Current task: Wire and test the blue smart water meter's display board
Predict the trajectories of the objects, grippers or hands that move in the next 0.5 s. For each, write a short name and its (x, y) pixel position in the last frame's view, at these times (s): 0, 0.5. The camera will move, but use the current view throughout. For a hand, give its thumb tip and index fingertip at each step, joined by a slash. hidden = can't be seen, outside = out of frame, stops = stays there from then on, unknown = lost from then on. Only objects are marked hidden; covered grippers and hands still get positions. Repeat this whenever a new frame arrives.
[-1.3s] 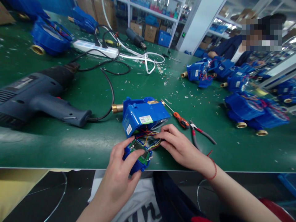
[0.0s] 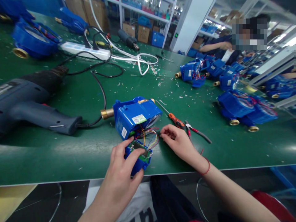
right hand: (160, 136)/(160, 136) (151, 143)/(151, 146)

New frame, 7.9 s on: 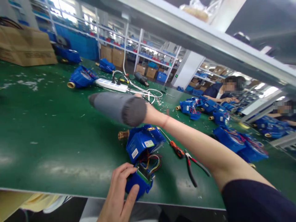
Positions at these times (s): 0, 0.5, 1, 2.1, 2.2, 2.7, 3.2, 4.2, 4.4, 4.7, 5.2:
green display board in blue cover: (140, 180) (144, 176) (147, 178) (146, 178) (146, 178) (146, 179) (146, 178) (151, 176) (149, 178) (147, 178) (151, 181)
left hand: (134, 184)/(137, 171) (133, 178)/(139, 171) (146, 174)/(150, 172) (145, 178)/(150, 182) (145, 178)/(149, 182) (145, 177)/(150, 183) (147, 176)/(150, 183) (149, 177)/(155, 183) (149, 176)/(153, 183) (146, 174)/(149, 176) (150, 165)/(152, 167)

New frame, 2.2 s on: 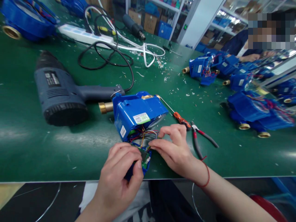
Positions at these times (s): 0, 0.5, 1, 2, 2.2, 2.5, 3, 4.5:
green display board in blue cover: (139, 160) (138, 162) (139, 160) (144, 159) (143, 160) (141, 160) (146, 161) (149, 160)
left hand: (137, 159)/(143, 165) (137, 159)/(143, 166) (139, 158)/(143, 166) (143, 159)/(150, 167) (142, 158)/(148, 165) (139, 156)/(143, 157) (145, 143)/(148, 145) (150, 146)/(154, 148)
right hand: (157, 141)/(152, 144) (148, 147)/(146, 150) (158, 133)/(159, 136) (153, 141)/(152, 146) (158, 135)/(158, 141) (166, 134)/(165, 145) (153, 145)/(149, 145) (161, 141)/(157, 147)

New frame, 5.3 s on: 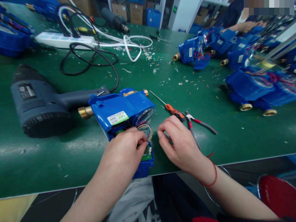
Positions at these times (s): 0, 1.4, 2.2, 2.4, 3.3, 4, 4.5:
green display board in blue cover: (141, 159) (140, 160) (138, 161) (137, 162) (136, 162) (139, 163) (139, 163)
left hand: (143, 142)/(145, 147) (143, 140)/(145, 147) (141, 142)/(142, 150) (140, 142)/(141, 149) (139, 138)/(138, 147) (140, 141)/(140, 138) (142, 144)/(144, 145)
right hand: (162, 131)/(160, 137) (161, 127)/(158, 135) (153, 128)/(153, 135) (161, 121)/(160, 129) (156, 126)/(151, 132) (142, 141)/(140, 143) (145, 140)/(144, 145)

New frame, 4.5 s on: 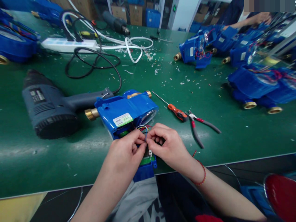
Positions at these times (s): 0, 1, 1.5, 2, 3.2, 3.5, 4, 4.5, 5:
right hand: (148, 139)/(148, 145) (150, 137)/(149, 141) (150, 138)/(150, 143) (153, 133)/(152, 138) (148, 135)/(149, 141) (148, 136)/(150, 140) (146, 139)/(146, 142) (147, 139)/(147, 143) (149, 140)/(149, 143)

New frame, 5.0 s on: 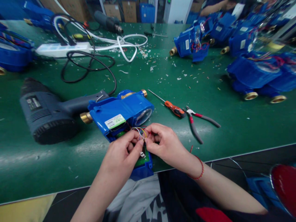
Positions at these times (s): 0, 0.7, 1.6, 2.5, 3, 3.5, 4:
green display board in blue cover: (140, 160) (140, 161) (138, 160) (121, 160) (119, 163) stops
left hand: (144, 141)/(144, 146) (144, 140)/(144, 147) (143, 139)/(144, 145) (121, 168)/(116, 154) (118, 171)/(119, 161) stops
right hand: (146, 139)/(146, 142) (146, 139)/(147, 144) (139, 137)/(143, 137) (127, 146)/(135, 140) (135, 138)/(140, 137) (144, 144)/(135, 142) (137, 134)/(135, 140)

